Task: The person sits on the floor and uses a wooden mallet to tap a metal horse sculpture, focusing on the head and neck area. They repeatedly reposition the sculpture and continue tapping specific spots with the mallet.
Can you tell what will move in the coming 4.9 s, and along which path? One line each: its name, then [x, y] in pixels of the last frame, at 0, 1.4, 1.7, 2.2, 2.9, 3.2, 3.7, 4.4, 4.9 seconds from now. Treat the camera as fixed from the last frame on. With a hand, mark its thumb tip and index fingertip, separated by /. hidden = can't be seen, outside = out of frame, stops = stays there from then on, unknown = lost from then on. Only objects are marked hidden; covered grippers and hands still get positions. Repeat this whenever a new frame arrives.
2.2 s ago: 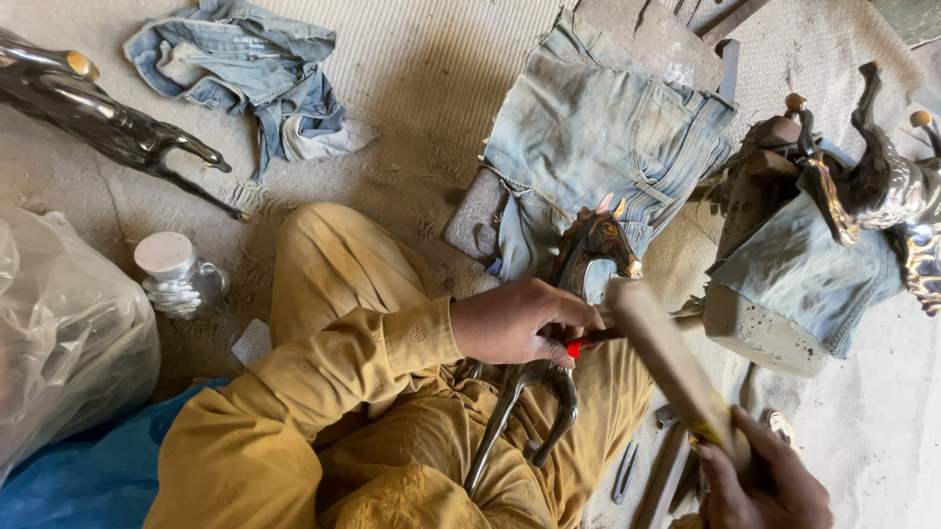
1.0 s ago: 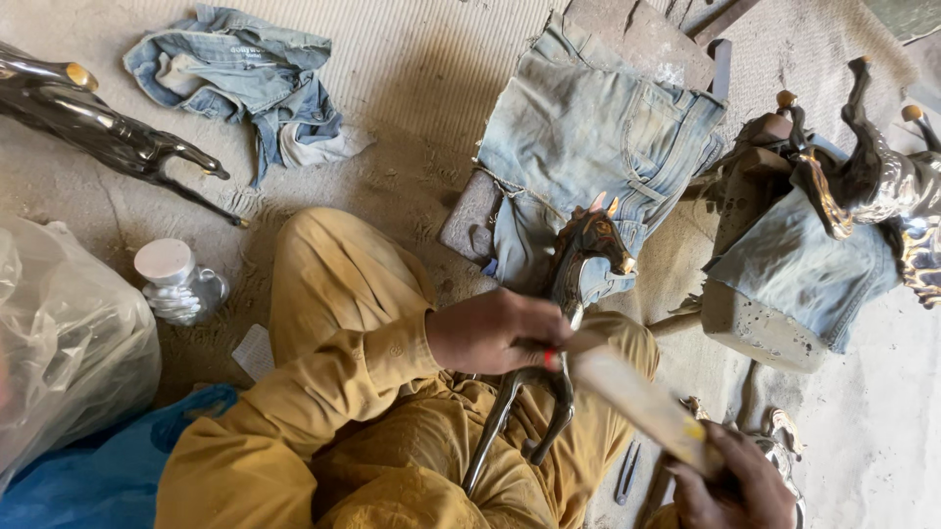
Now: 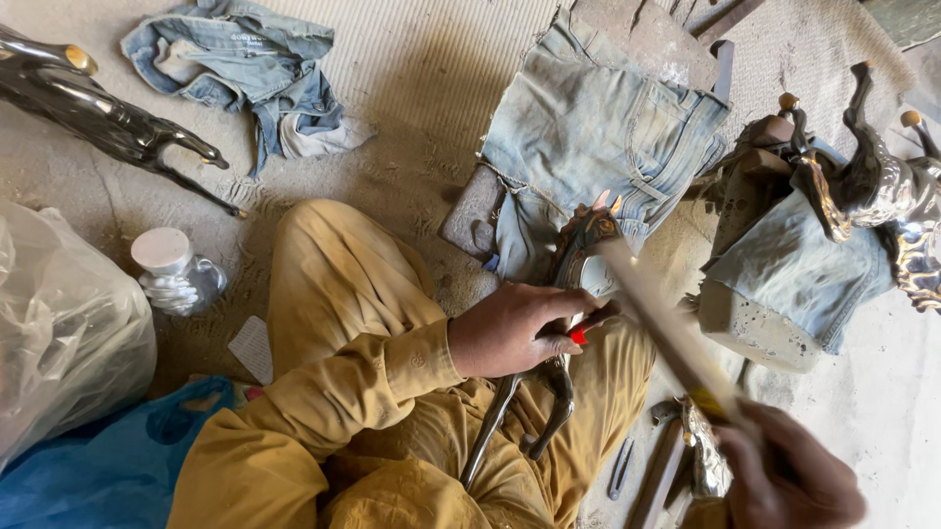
wooden stick mallet with yellow mark: [673, 345] [708, 341] [663, 349] [663, 349] [658, 360] [667, 347] [667, 362] [672, 368] [645, 390]
small chisel with red band: [591, 323] [583, 325] [579, 328] [576, 327] [573, 337] [577, 322] [572, 334] [566, 337] [551, 352]
left hand: [577, 347]/[600, 308] [571, 354]/[597, 318] [571, 354]/[595, 317] [571, 357]/[598, 319] [567, 365]/[593, 333] [565, 360]/[592, 320] [563, 363]/[577, 333] [560, 366]/[580, 339] [553, 370]/[573, 348]
right hand: [746, 425]/[764, 414] [748, 438]/[767, 414] [738, 440]/[760, 421] [730, 440]/[753, 417] [731, 453]/[757, 427] [731, 438]/[748, 413] [733, 441]/[756, 415] [703, 455]/[732, 440] [712, 458]/[733, 434]

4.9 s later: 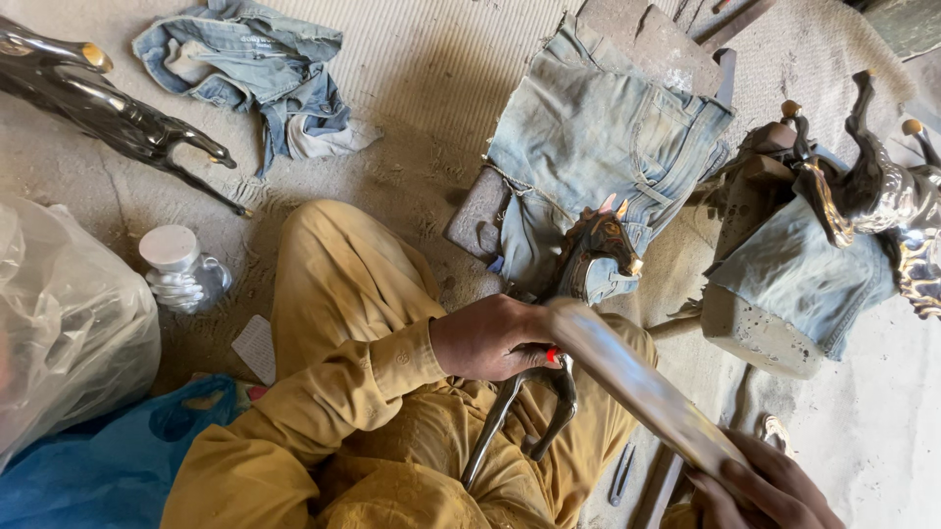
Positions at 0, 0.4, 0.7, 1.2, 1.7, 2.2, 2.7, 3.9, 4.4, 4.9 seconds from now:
wooden stick mallet with yellow mark: [647, 394] [814, 417] [776, 407] [774, 420] [752, 420] [801, 429] [737, 408] [758, 409] [807, 424] [820, 464]
small chisel with red band: [554, 354] [584, 322] [612, 334] [609, 353] [595, 352] [590, 350] [591, 344] [597, 347] [594, 352] [581, 358]
left hand: [556, 372]/[576, 350] [582, 354]/[609, 321] [582, 363]/[624, 338] [581, 365]/[618, 354] [574, 365]/[611, 355] [568, 368]/[601, 358] [566, 367]/[591, 350] [568, 371]/[599, 352] [564, 378]/[590, 359] [556, 379]/[584, 363]
right hand: [714, 462]/[734, 439] [747, 455]/[734, 424] [693, 419]/[722, 416] [725, 430]/[739, 412] [729, 429]/[751, 415] [736, 434]/[757, 415] [728, 433]/[740, 409] [704, 408]/[714, 401] [708, 411]/[715, 410] [705, 405]/[709, 407]

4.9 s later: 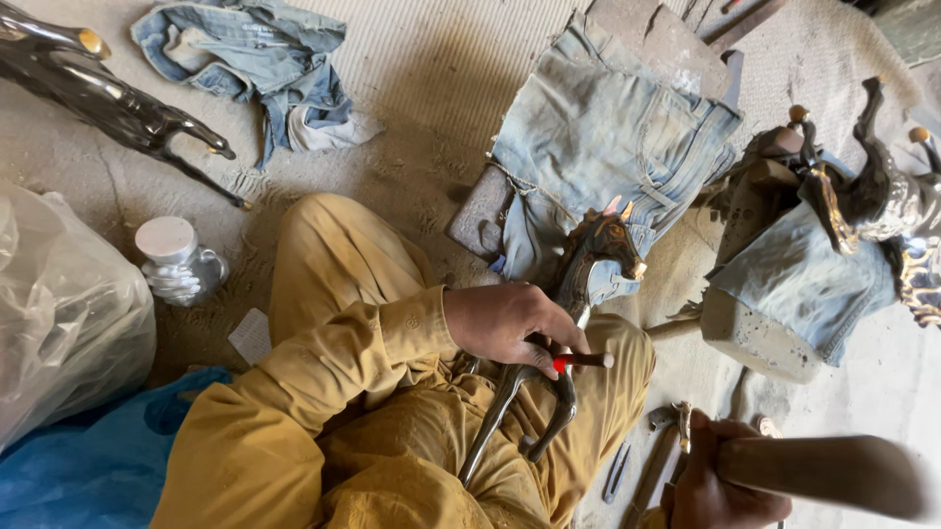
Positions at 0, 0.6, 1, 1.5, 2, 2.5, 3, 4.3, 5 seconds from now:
wooden stick mallet with yellow mark: [816, 470] [689, 385] [688, 402] [672, 394] [678, 396] [667, 367] [623, 307] [596, 362] [636, 372]
small chisel with red band: [581, 360] [583, 350] [605, 371] [595, 364] [593, 366] [559, 314] [498, 340] [453, 333] [416, 304]
dark metal horse sculpture: [548, 347] [548, 347] [548, 347] [548, 347] [548, 347] [548, 347] [543, 325] [532, 328] [528, 337]
left hand: [555, 380]/[583, 365] [570, 375]/[602, 348] [579, 379]/[613, 368] [578, 379]/[606, 364] [569, 380]/[605, 365] [560, 335]/[567, 315] [497, 356]/[488, 359] [459, 341]/[467, 327] [443, 311]/[447, 295]
right hand: [703, 409]/[706, 411] [684, 411]/[705, 413] [692, 420]/[705, 410] [692, 417]/[710, 409] [697, 419]/[713, 415] [643, 395]/[652, 399] [556, 316]/[558, 311] [575, 329]/[561, 326] [552, 390]/[563, 369]

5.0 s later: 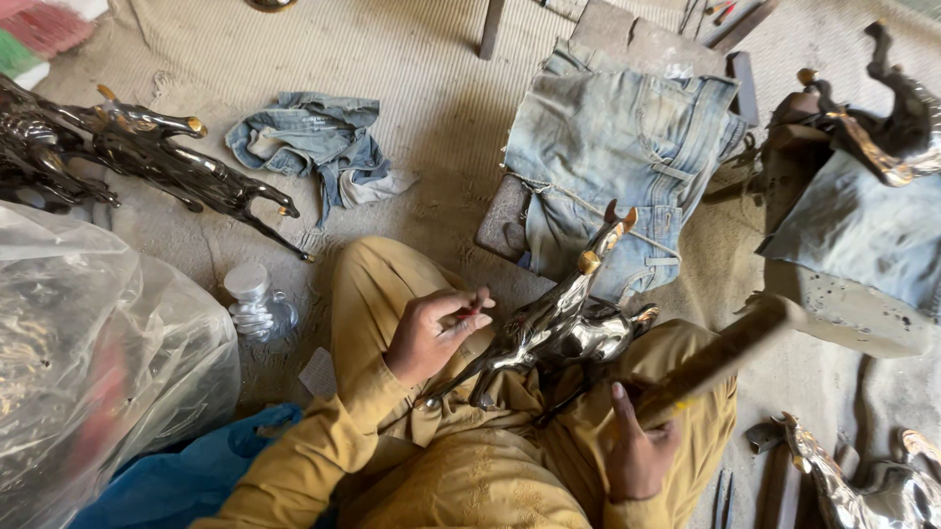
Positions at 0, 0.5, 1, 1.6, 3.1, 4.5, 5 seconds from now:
wooden stick mallet with yellow mark: [706, 367] [660, 361] [669, 382] [672, 386] [631, 384] [672, 381] [622, 378]
small chisel with red band: [459, 317] [553, 325] [566, 337] [565, 336] [558, 339] stops
left hand: [484, 321]/[487, 306] [542, 357]/[559, 319] [540, 364]/[568, 331] [539, 365]/[566, 331] [531, 364]/[563, 335] [523, 368]/[555, 338] [522, 369]/[551, 338]
right hand: [617, 401]/[623, 376] [627, 410]/[642, 391] [657, 418]/[685, 382] [641, 427]/[668, 395] [636, 442]/[663, 403] [638, 437]/[666, 403] [631, 435]/[660, 397]

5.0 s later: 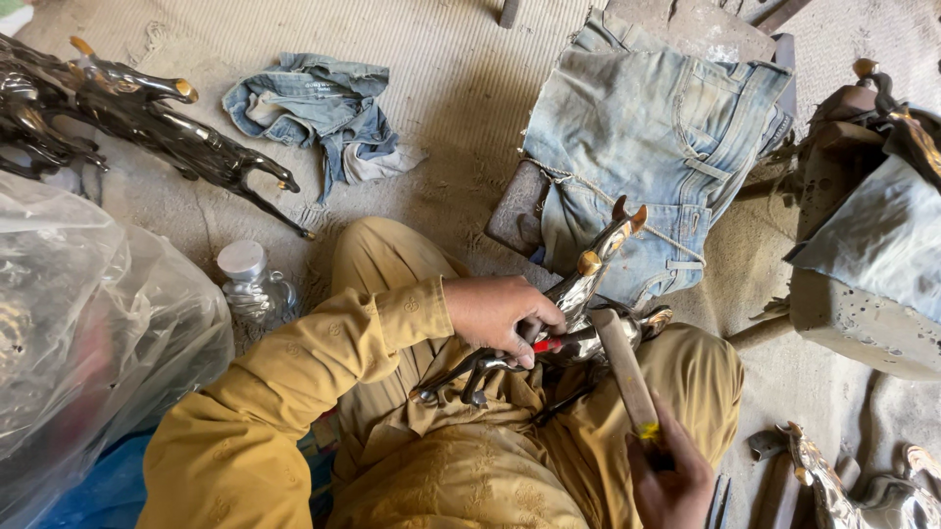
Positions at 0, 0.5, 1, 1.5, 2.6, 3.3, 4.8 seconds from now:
wooden stick mallet with yellow mark: [628, 379] [675, 387] [698, 401] [627, 372] [623, 361] [717, 342] [647, 251]
small chisel with red band: [562, 341] [559, 342] [560, 354] [556, 339] [542, 337] [530, 323] [542, 305]
left hand: [527, 367]/[559, 335] [523, 367]/[561, 343] [525, 375]/[563, 347] [524, 365]/[549, 340] [519, 366]/[540, 339] [521, 360]/[544, 317] [543, 340]/[559, 296]
right hand: [633, 437]/[666, 402] [635, 435]/[669, 403] [634, 436]/[658, 413] [635, 426]/[662, 390] [647, 412]/[663, 371] [669, 393]/[708, 358] [652, 313]/[669, 298]

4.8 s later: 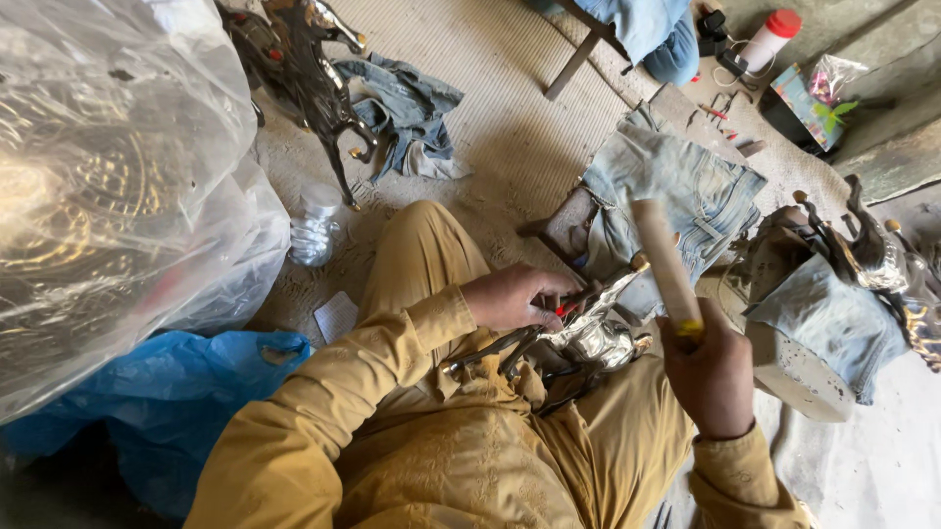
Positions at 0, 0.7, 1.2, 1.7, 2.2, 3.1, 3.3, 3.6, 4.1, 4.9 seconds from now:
wooden stick mallet with yellow mark: [668, 272] [624, 291] [628, 300] [639, 300] [645, 304] [636, 311] [637, 315] [622, 314] [600, 336] [637, 329]
small chisel with red band: [570, 304] [562, 297] [568, 307] [559, 302] [561, 309] [554, 312] [551, 315] [552, 325] [541, 334] [548, 322]
left hand: [565, 334]/[585, 299] [563, 332]/[568, 301] [570, 337]/[584, 313] [566, 337]/[572, 315] [564, 341]/[576, 316] [559, 343]/[571, 317] [558, 343]/[567, 322] [558, 342]/[570, 328] [554, 342]/[568, 328] [552, 348]/[566, 330]
right hand: [664, 321]/[678, 311] [682, 326]/[679, 324] [679, 335]/[683, 324] [698, 335]/[692, 326] [687, 338]/[682, 325] [686, 341]/[681, 330] [678, 342]/[673, 327] [684, 342]/[678, 332] [668, 359]/[665, 345] [674, 359]/[673, 338]

